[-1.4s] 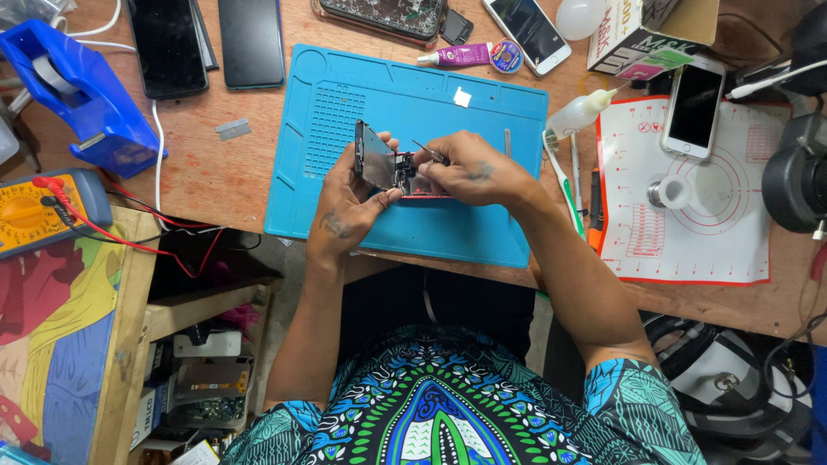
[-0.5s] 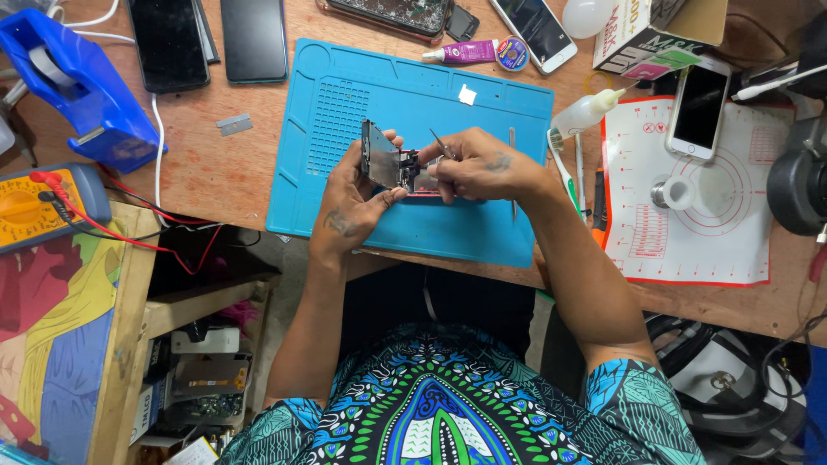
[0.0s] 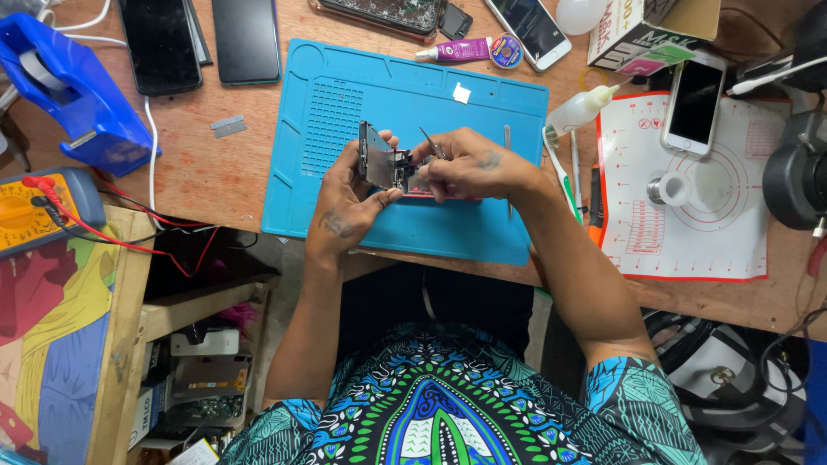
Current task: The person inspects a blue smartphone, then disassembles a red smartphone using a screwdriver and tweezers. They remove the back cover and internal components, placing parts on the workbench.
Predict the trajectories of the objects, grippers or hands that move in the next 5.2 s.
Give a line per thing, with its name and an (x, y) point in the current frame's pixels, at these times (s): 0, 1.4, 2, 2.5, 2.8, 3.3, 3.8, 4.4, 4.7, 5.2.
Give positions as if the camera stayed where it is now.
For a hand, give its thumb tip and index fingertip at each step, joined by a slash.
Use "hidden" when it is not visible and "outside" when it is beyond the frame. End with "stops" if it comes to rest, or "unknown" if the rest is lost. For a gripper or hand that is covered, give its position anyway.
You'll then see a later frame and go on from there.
phone screen assembly with silver backplate: (377, 156) (341, 130) (354, 129) (339, 121) (337, 118) (350, 116) stops
red smartphone body: (439, 176) (441, 174) (446, 181) (453, 179) (449, 172) (447, 161) (445, 159) (452, 164) (453, 156) (458, 168)
precision screwdriver with red cap: (438, 152) (448, 141) (439, 154) (446, 151) (455, 133) (458, 121) (457, 119) (463, 124) (502, 90) (479, 108)
left hand: (405, 194)/(390, 137) (348, 157)/(370, 131) (328, 146)/(366, 141) (313, 128)/(308, 126) (336, 86)/(314, 56) (351, 67)/(339, 63) (348, 73)/(328, 60) (441, 194)/(423, 140) (431, 185)/(418, 133) (440, 201)/(419, 124)
right hand: (422, 169)/(412, 168) (426, 159)/(418, 161) (425, 169)/(412, 133) (432, 168)/(414, 144) (443, 147)/(417, 136) (445, 137)/(421, 127) (442, 135)/(420, 125) (448, 140)/(427, 131) (492, 97)/(466, 77) (483, 111)/(484, 92)

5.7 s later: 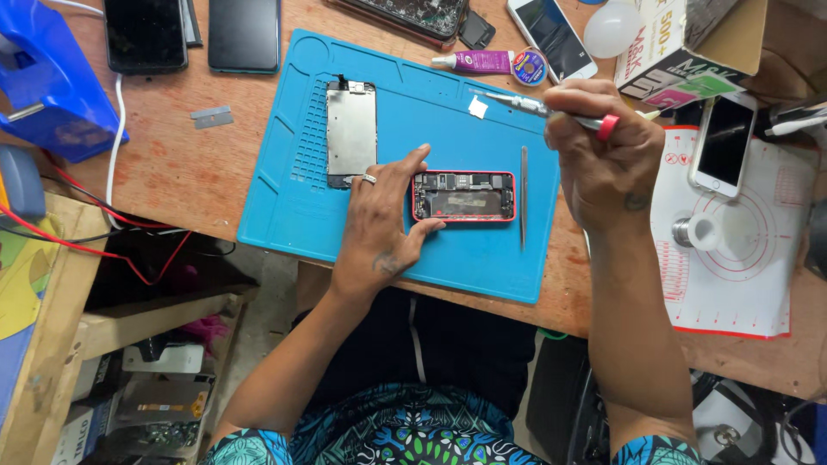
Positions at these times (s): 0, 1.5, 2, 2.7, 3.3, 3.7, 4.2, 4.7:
red smartphone body: (464, 196) (453, 184) stops
precision screwdriver with red cap: (553, 112) (546, 134) (520, 146) (513, 147) (506, 147) (509, 144) (510, 141) hidden
left hand: (444, 229)/(424, 146) (470, 221)/(489, 136) (449, 216)/(450, 155) (451, 220)/(450, 156) (450, 218)/(451, 156) stops
right hand: (558, 120)/(553, 111) (518, 145)/(577, 84) (497, 159)/(533, 103) (489, 155)/(521, 102) (482, 163)/(501, 110) (498, 153)/(504, 119) (495, 148)/(505, 117) unknown

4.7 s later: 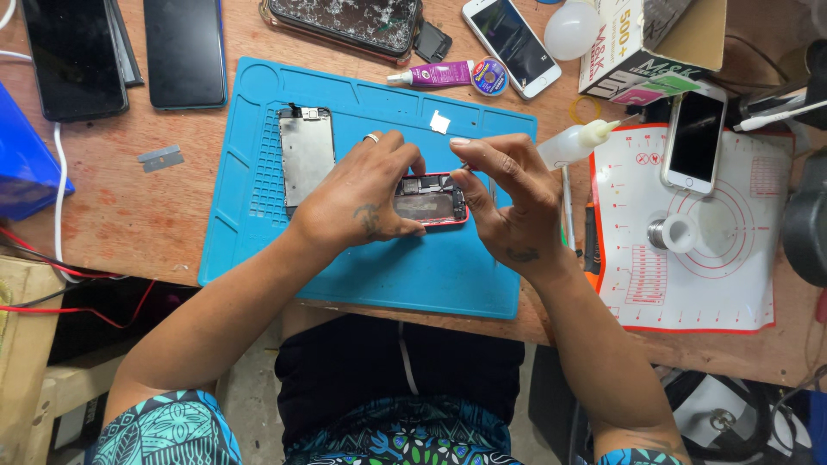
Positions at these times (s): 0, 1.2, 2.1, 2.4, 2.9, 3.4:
precision screwdriver with red cap: hidden (470, 170) (471, 169) (469, 169) (513, 149) (506, 144)

